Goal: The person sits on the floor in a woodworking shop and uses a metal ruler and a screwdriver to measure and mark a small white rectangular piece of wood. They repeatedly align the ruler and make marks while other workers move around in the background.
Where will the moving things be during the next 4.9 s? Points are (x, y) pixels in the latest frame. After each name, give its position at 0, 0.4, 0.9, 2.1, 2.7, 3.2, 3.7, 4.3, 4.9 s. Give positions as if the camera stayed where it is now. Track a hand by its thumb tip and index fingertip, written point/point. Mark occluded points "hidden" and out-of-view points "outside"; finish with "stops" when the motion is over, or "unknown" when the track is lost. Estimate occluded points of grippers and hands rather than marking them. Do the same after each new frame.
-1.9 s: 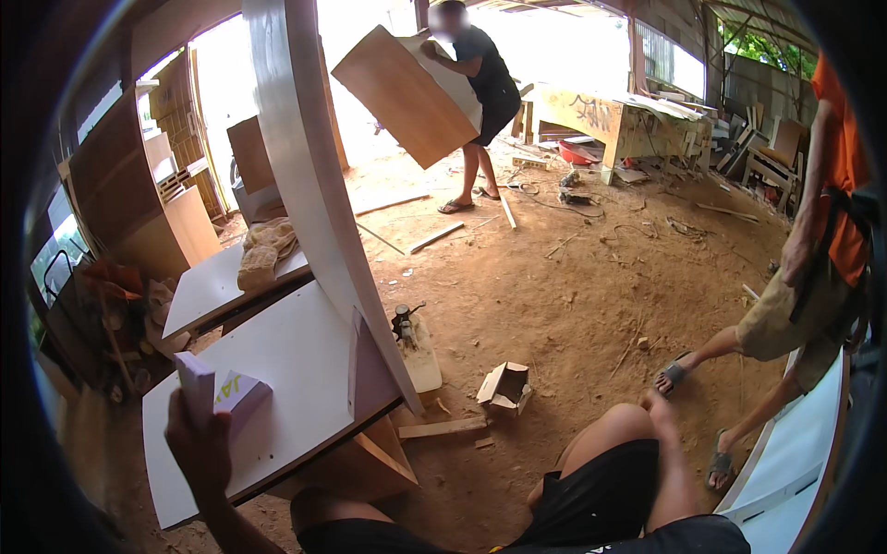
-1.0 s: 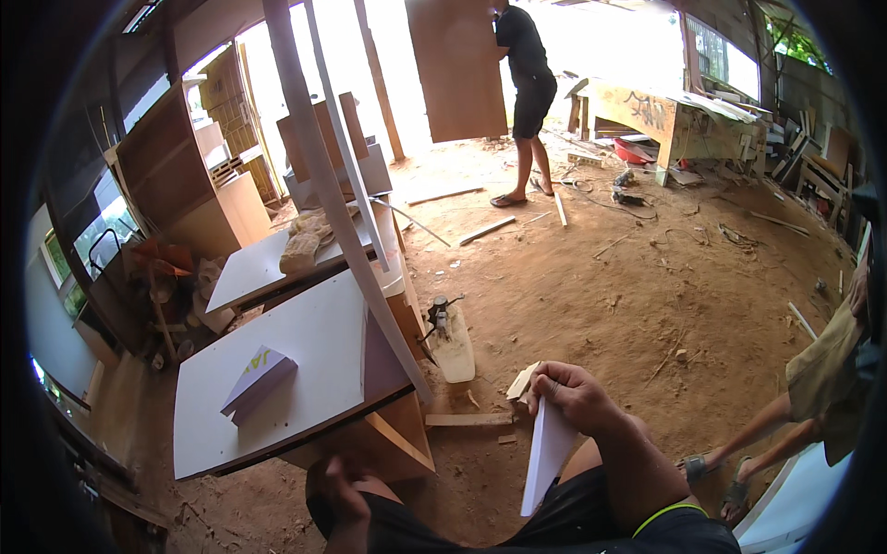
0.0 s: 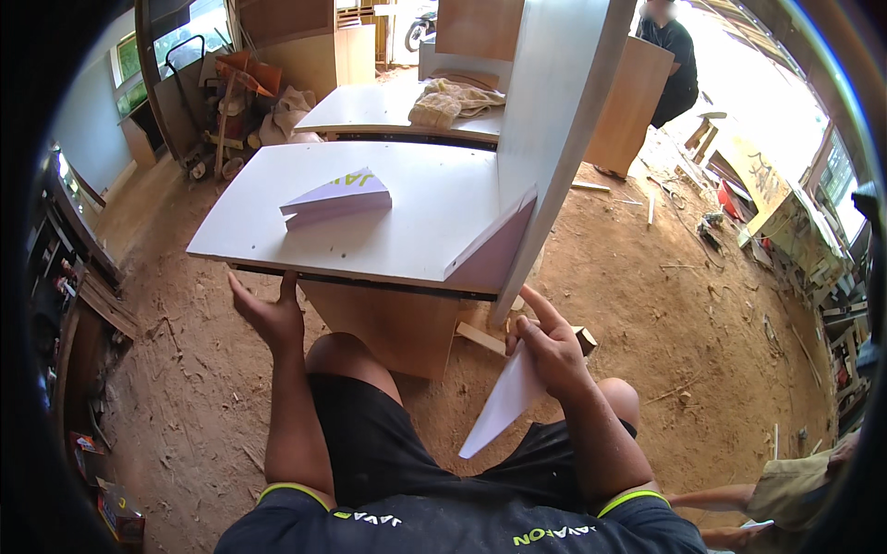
white triangular wood piece: (504, 399) (553, 405) (600, 418) hidden (585, 378) (568, 370) (563, 367) (581, 367) (510, 365)
left hand: (283, 268)/(230, 270) (505, 267)/(496, 222) (490, 234)/(483, 240) (453, 290)/(459, 262) (463, 285)/(453, 263) (434, 288)/(434, 263) (442, 282)/(435, 263) (454, 292)/(447, 264) (575, 267)/(567, 259)
right hand: (520, 323)/(519, 289) (567, 339)/(552, 330) (629, 365)/(617, 358) unknown

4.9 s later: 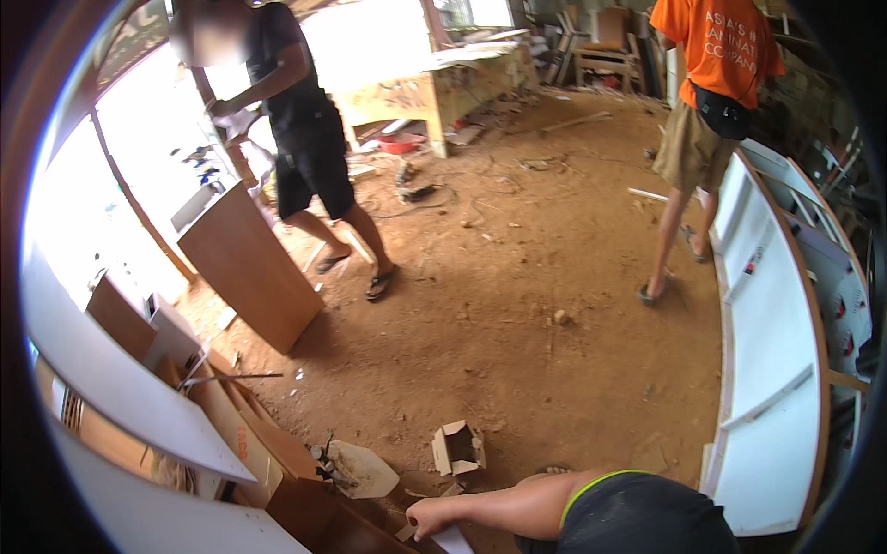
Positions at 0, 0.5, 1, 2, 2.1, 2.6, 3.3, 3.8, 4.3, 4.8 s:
white triangular wood piece: (452, 540) (536, 507) (697, 209) (525, 30) (508, 79) (462, 104) (467, 86) (469, 79) (460, 90) (461, 52)
left hand: (372, 539)/(360, 528) (407, 515)/(398, 522) (447, 400)/(450, 405) (396, 43)/(399, 51) (400, 90)/(403, 92) (424, 97)/(448, 104) (455, 85)/(461, 92) (456, 81)/(462, 82) (464, 93)/(469, 95) (466, 55)/(470, 59)
right hand: (415, 537)/(418, 527) (560, 490)/(574, 493) (715, 199)/(715, 216) (535, 32)/(525, 34) (521, 73)/(507, 80) (467, 102)/(470, 103) (475, 82)/(475, 86) (509, 87)/(507, 91) (573, 122)/(575, 125) (570, 87)/(570, 90)

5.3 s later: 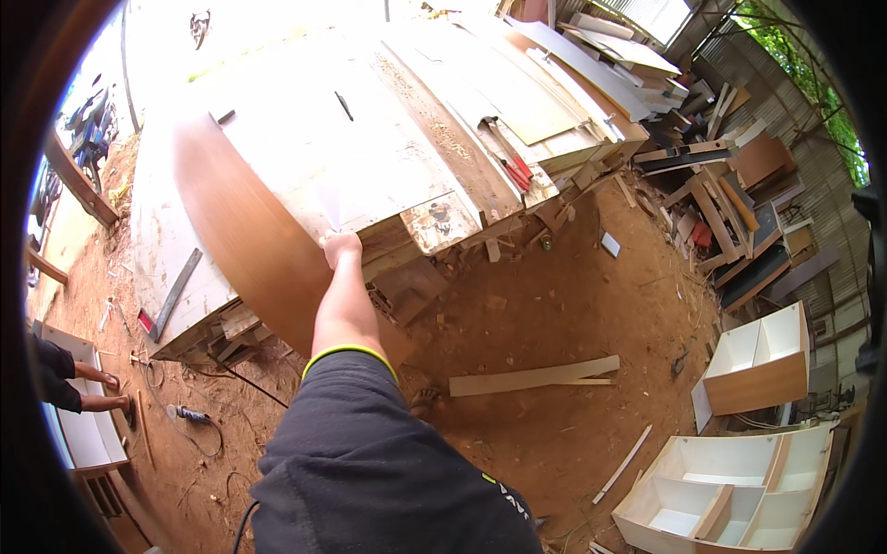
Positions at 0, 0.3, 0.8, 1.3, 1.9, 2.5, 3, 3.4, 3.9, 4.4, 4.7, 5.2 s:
white triangular wood piece: (331, 205) (338, 211) (365, 253) (407, 299) (509, 471) (540, 507) (505, 502) (533, 493) (465, 535) outside (269, 552) (277, 517)
metal try square with red handle: (172, 299) (172, 299) (172, 299) (172, 299) (172, 299) (172, 299) (172, 299) (172, 299) (154, 323) (184, 305) (208, 361) (273, 468)
left hand: (339, 227)/(333, 233) (352, 233)/(342, 232) (353, 282)/(351, 277) (399, 331)/(400, 332) (504, 486)/(507, 491) (544, 514)/(549, 511) (532, 500)/(531, 501) (527, 502)/(527, 504) (561, 497)/(564, 495) outside outside (323, 545)/(311, 538)
right hand: (537, 523)/(531, 524) (584, 453)/(580, 451) (592, 392)/(592, 400) (527, 253)/(526, 258) (473, 299)/(471, 300) (401, 369)/(402, 363) (210, 344)/(218, 343) (176, 326)/(167, 304) (178, 332)/(172, 315) (177, 324)/(165, 343) (226, 354)/(241, 363) (307, 473)/(320, 471)

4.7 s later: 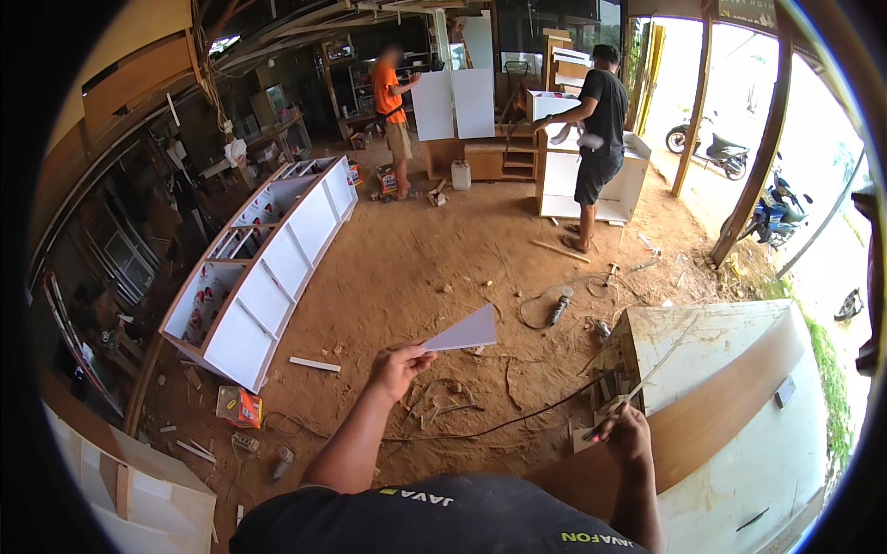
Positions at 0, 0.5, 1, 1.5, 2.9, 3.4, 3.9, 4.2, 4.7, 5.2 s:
white triangular wood piece: (467, 331) (486, 361) (518, 411) (583, 465) (604, 447) (577, 419) (605, 407) (614, 417) (613, 420) (625, 420)
metal try square with red handle: (631, 395) (537, 406) (539, 417) (631, 447) (650, 418) (595, 383) (614, 374) (631, 379) stops
left hand: (419, 350)/(428, 344) (442, 374)/(451, 368) (462, 401)/(473, 394) (534, 463)/(544, 456) (592, 468)/(590, 459) (576, 444)/(579, 434) (616, 433)/(617, 420) (629, 438)/(632, 420) (625, 442)/(632, 412) (636, 435)/(642, 413)
right hand: (623, 404)/(612, 414) (513, 421)/(504, 428) (522, 444)/(511, 443) (611, 479)/(597, 492) (619, 451)/(609, 456) (604, 461)/(598, 461) (644, 428)/(630, 427) (654, 435)/(653, 422) stops

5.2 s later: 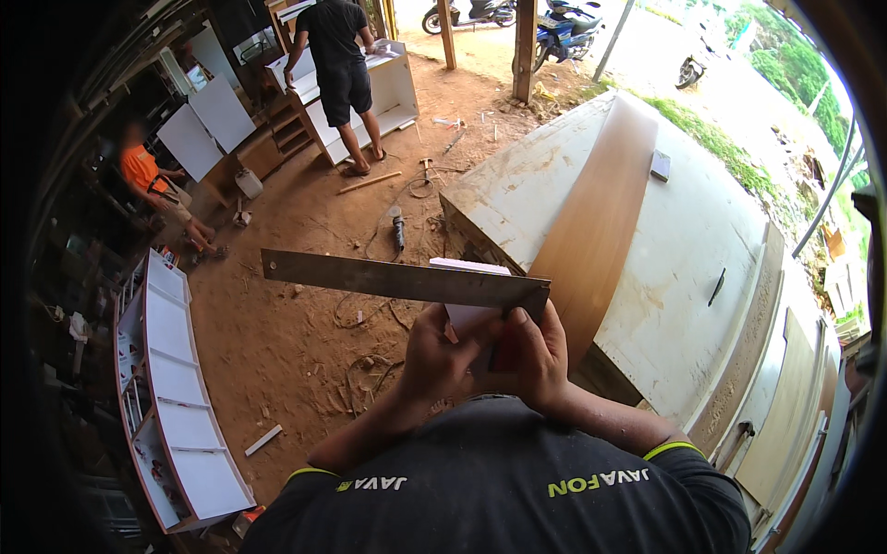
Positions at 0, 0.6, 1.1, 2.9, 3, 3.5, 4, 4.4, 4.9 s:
white triangular wood piece: (470, 313) (467, 256) (472, 252) (462, 266) (463, 265) (467, 257) (468, 259) (466, 261) (489, 262)
metal try square with red handle: (423, 283) (419, 271) (428, 269) (418, 281) (419, 280) (421, 270) (419, 273) (422, 273) (455, 275)
left hand: (493, 321)/(486, 292) (476, 285)/(485, 276) (481, 277)/(492, 278) (472, 294)/(482, 293) (472, 295)/(481, 294) (474, 287)/(483, 282) (475, 289)/(484, 284) (473, 288)/(481, 288) (494, 286)/(505, 287)
right hand: (519, 310)/(504, 295) (516, 301)/(502, 291) (522, 297)/(507, 288) (515, 310)/(501, 297) (515, 311)/(501, 298) (516, 305)/(505, 293) (515, 307)/(504, 294) (508, 306)/(500, 291) (548, 307)/(531, 285)

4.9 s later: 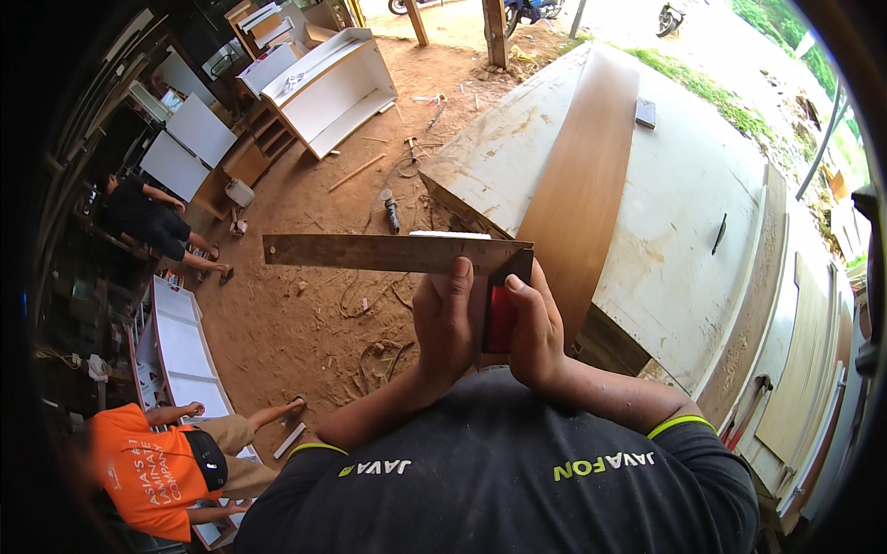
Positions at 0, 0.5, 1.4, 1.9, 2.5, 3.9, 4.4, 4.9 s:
white triangular wood piece: (450, 235) (493, 243) (424, 295) (504, 436) outside (752, 480) (762, 500) (764, 508)
metal try square with red handle: (416, 255) (450, 262) (420, 251) (530, 395) (658, 544) (771, 458) (785, 472) (786, 481)
left hand: (458, 260)/(473, 259) (500, 268)/(510, 261) (436, 268)/(441, 279) (534, 421)/(541, 422) outside (770, 462)/(761, 466) (779, 479)/(770, 480) (780, 488)/(771, 489)
right hand: (516, 276)/(497, 254) (574, 274)/(538, 251) (568, 466)/(559, 482) (516, 498)/(510, 505) outside (722, 536)/(715, 537) (757, 504)/(761, 501) (756, 504)/(758, 504)

